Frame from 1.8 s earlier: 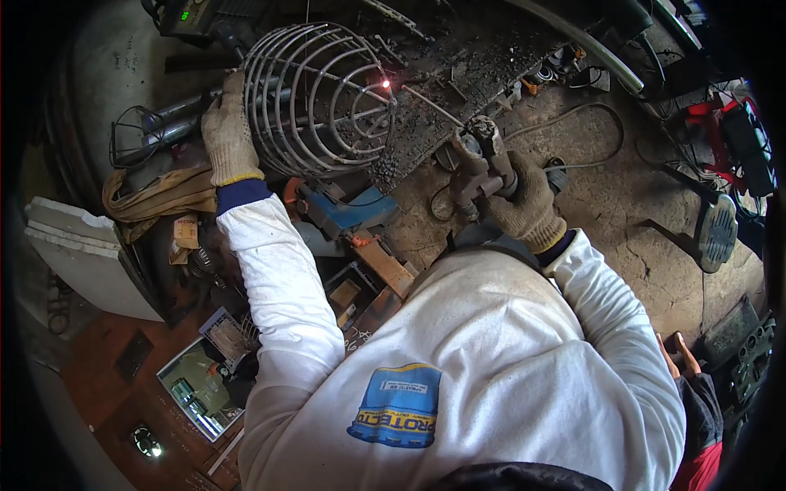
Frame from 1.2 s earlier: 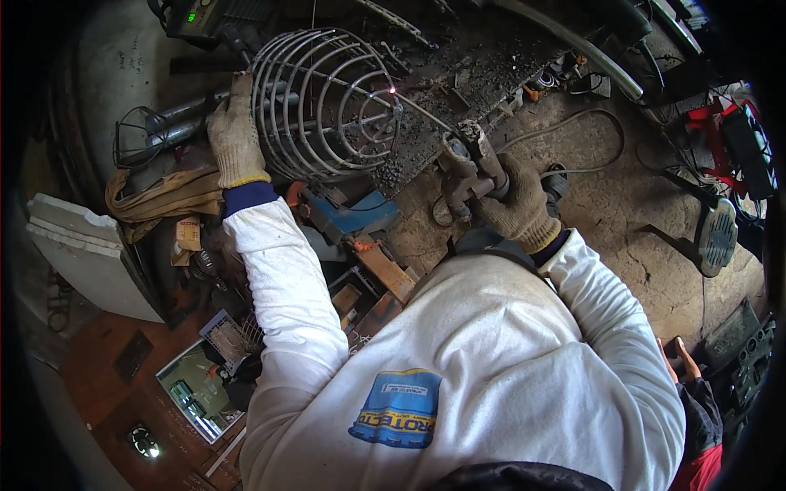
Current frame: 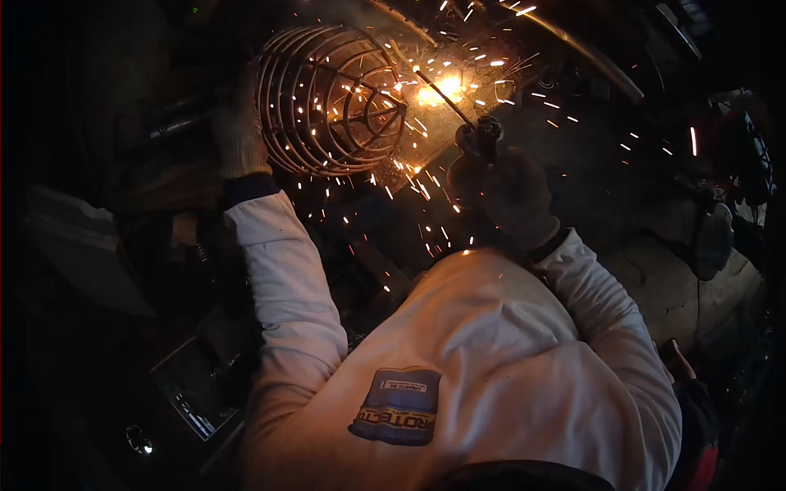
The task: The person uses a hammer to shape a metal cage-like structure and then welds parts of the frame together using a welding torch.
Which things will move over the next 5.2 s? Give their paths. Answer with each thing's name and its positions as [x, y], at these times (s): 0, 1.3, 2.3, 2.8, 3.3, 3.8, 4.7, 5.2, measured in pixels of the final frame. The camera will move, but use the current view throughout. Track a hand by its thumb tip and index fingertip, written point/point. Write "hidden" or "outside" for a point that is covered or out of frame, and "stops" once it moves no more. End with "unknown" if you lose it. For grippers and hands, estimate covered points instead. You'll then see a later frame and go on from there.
metal wire cage: [330, 102] [331, 104] [318, 87] [325, 87] [325, 88] [323, 88] [320, 88] [326, 82]
welding electrode holder with rod: [481, 147] [472, 152] [500, 165] [482, 171] [476, 166] [476, 165] stops
left hand: [242, 75]/[250, 79] [243, 80]/[248, 86] [233, 72]/[233, 78] [239, 79]/[229, 89] [243, 82]/[232, 87] [254, 89]/[237, 82] [232, 89]/[230, 82] [239, 89]/[230, 89]
right hand: [474, 184]/[479, 154] [480, 184]/[471, 160] [496, 201]/[502, 159] [486, 210]/[490, 171] [484, 207]/[486, 169] [478, 193]/[477, 179] [476, 204]/[481, 153] [471, 181]/[472, 166]

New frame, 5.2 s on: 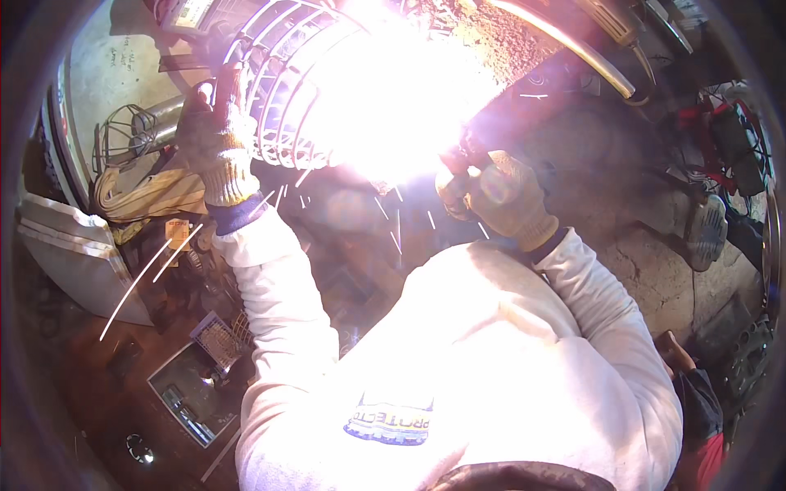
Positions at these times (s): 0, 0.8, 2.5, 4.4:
metal wire cage: [314, 83] [309, 85] [307, 94] [316, 100]
welding electrode holder with rod: [467, 157] [465, 152] [474, 140] [451, 139]
left hand: [227, 93]/[217, 94] [223, 74]/[221, 77] [211, 70]/[221, 74] [232, 76]/[237, 84]
right hand: [464, 180]/[465, 164] [474, 194]/[474, 152] [477, 184]/[482, 149] [459, 178]/[464, 141]

